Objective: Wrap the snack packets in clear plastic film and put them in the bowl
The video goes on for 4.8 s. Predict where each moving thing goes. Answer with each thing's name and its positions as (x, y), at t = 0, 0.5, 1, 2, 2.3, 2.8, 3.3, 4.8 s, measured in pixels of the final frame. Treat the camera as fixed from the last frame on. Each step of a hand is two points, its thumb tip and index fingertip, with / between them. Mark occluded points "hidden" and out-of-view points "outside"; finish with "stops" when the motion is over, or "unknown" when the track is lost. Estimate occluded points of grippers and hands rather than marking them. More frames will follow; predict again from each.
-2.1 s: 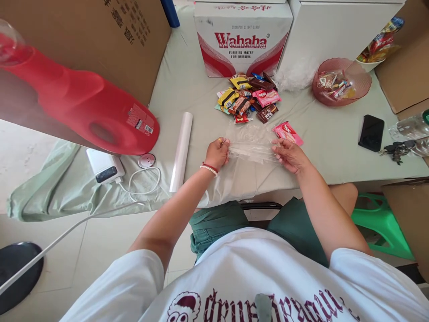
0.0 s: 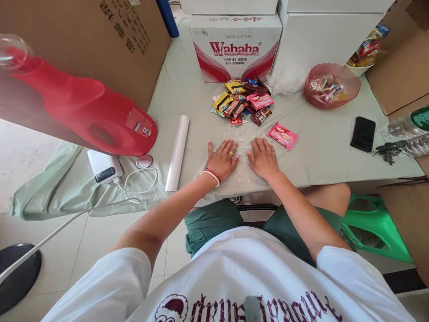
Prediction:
pink wafer packet: (260, 100) (260, 100) (256, 99) (246, 140) (284, 157) (249, 135) (250, 154) (250, 154)
right hand: (248, 151)/(250, 141) (253, 156)/(254, 144) (266, 106)/(260, 97) (242, 130)/(240, 133) (277, 151)/(271, 155) (247, 130)/(243, 131) (225, 117)/(218, 107) (214, 96)/(216, 98)

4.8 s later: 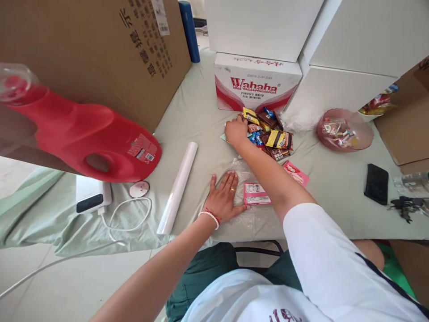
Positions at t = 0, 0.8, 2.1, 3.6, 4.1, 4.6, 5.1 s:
pink wafer packet: (296, 174) (296, 174) (296, 174) (318, 175) (255, 194) (250, 200) (255, 200)
mint green snack packet: (225, 137) (254, 140) (280, 123) stops
left hand: (248, 204)/(240, 175) (249, 205)/(238, 174) (245, 196)/(242, 177) (237, 194)/(237, 180) (232, 198)/(235, 184) (229, 198)/(231, 182) (221, 230)/(231, 206)
right hand: (227, 127)/(229, 127) (259, 138)/(257, 136) (262, 190)/(260, 174) (311, 183)/(317, 167) (258, 206)/(253, 184) (252, 210)/(246, 188) (278, 227)/(269, 222)

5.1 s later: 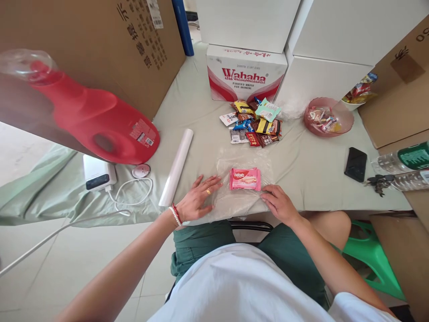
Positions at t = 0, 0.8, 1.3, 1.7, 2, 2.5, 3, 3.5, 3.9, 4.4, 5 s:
clear plastic film sheet: (244, 182) (244, 182) (244, 182) (237, 184) (241, 178) (239, 176) (235, 175) (241, 179) (237, 185) (241, 186) (242, 186)
pink wafer packet: (245, 179) (244, 181) (240, 178) (240, 181) (240, 181) (240, 181) (238, 184) (243, 186) stops
left hand: (214, 204)/(223, 184) (220, 197)/(226, 185) (220, 198)/(226, 184) (207, 222)/(226, 204) (216, 191)/(217, 195) (216, 177)/(212, 184) (203, 189)/(201, 181) (236, 191)/(245, 183) (236, 193)/(243, 187) (213, 180)/(226, 173) (209, 178)/(209, 175)
right hand: (264, 200)/(257, 197) (248, 192)/(244, 172) (245, 189)/(238, 169) (258, 215)/(254, 193) (265, 191)/(260, 190) (248, 173)/(248, 162) (238, 176)/(235, 175) (242, 159)/(243, 146) (240, 179)/(235, 178) (232, 193)/(233, 194) (238, 198)/(229, 195)

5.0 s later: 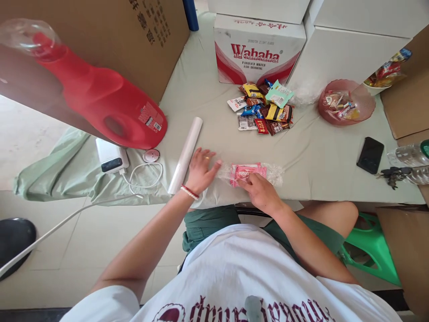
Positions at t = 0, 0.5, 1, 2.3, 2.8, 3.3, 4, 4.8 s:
clear plastic film sheet: (251, 174) (258, 170) (255, 174) (252, 165) (345, 130) (349, 99) (355, 102) (355, 102)
pink wafer packet: (249, 176) (252, 170) (251, 177) (251, 168) (342, 133) (346, 102) hidden hidden
pink wafer packet: (249, 174) (253, 168) (252, 174) (252, 165) (346, 129) (349, 99) (355, 102) (355, 102)
clear plastic film sheet: hidden hidden hidden hidden hidden hidden (309, 106) (318, 112)
crumpled wad of plastic film: (306, 92) (306, 92) (306, 92) (306, 92) (306, 92) (306, 92) (304, 103) (331, 103)
left hand: (217, 165)/(216, 162) (242, 172)/(242, 174) (253, 189)/(256, 173) (243, 168)/(239, 159) (248, 172)/(247, 162) (234, 179)/(238, 170) stops
right hand: (245, 186)/(235, 182) (245, 186)/(234, 183) (273, 173)/(274, 168) (263, 161)/(254, 159) (355, 128)/(357, 119) (358, 93)/(358, 93) (315, 107)/(311, 104) (352, 106)/(345, 106)

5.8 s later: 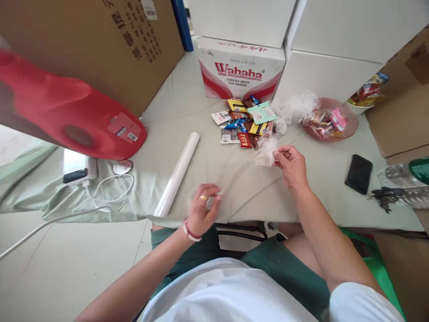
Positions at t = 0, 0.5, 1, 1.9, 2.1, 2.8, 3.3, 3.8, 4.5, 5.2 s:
clear plastic film sheet: (266, 150) (246, 181) (242, 187) (244, 188) (243, 190) (249, 194) (235, 181) (248, 183) stops
left hand: (219, 198)/(222, 192) (236, 172)/(233, 170) (237, 174)/(236, 176) (216, 170)/(212, 176) (214, 168)/(211, 175) (224, 166)/(224, 176) (206, 148)/(207, 154) (233, 189)/(240, 179) (228, 176)/(224, 189) (229, 193)/(234, 179)
right hand: (274, 153)/(277, 153) (257, 176)/(258, 176) (248, 185)/(250, 179) (273, 172)/(276, 173) (275, 181)/(275, 181) (294, 163)/(293, 166) (248, 206)/(240, 206) (253, 183)/(255, 177) (273, 168)/(273, 166) (255, 203)/(249, 191)

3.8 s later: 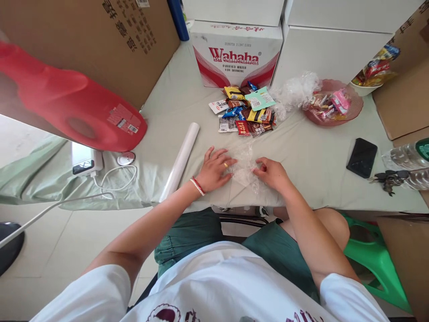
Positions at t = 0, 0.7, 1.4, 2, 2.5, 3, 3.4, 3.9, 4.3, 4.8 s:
brown snack packet with white lettering: (259, 128) (259, 128) (259, 128) (259, 128) (259, 128) (259, 128) (257, 129) (263, 101) (278, 120) (278, 120)
dark brown snack packet: hidden hidden hidden hidden hidden hidden hidden hidden (251, 114) (242, 110)
left hand: (232, 176)/(238, 166) (226, 162)/(223, 175) (228, 179)/(233, 166) (227, 170)/(211, 161) (212, 169)/(204, 161) (229, 163)/(230, 149) (229, 170)/(228, 154) (229, 170)/(227, 154) (234, 176)/(227, 155) (236, 182)/(226, 152)
right hand: (252, 170)/(254, 165) (270, 153)/(272, 152) (254, 188)/(247, 177) (235, 171)/(233, 160) (237, 165)/(238, 155) (239, 167)/(238, 158) (262, 131)/(253, 125) (252, 107)/(259, 101) (251, 112)/(259, 105) (243, 123)/(244, 106)

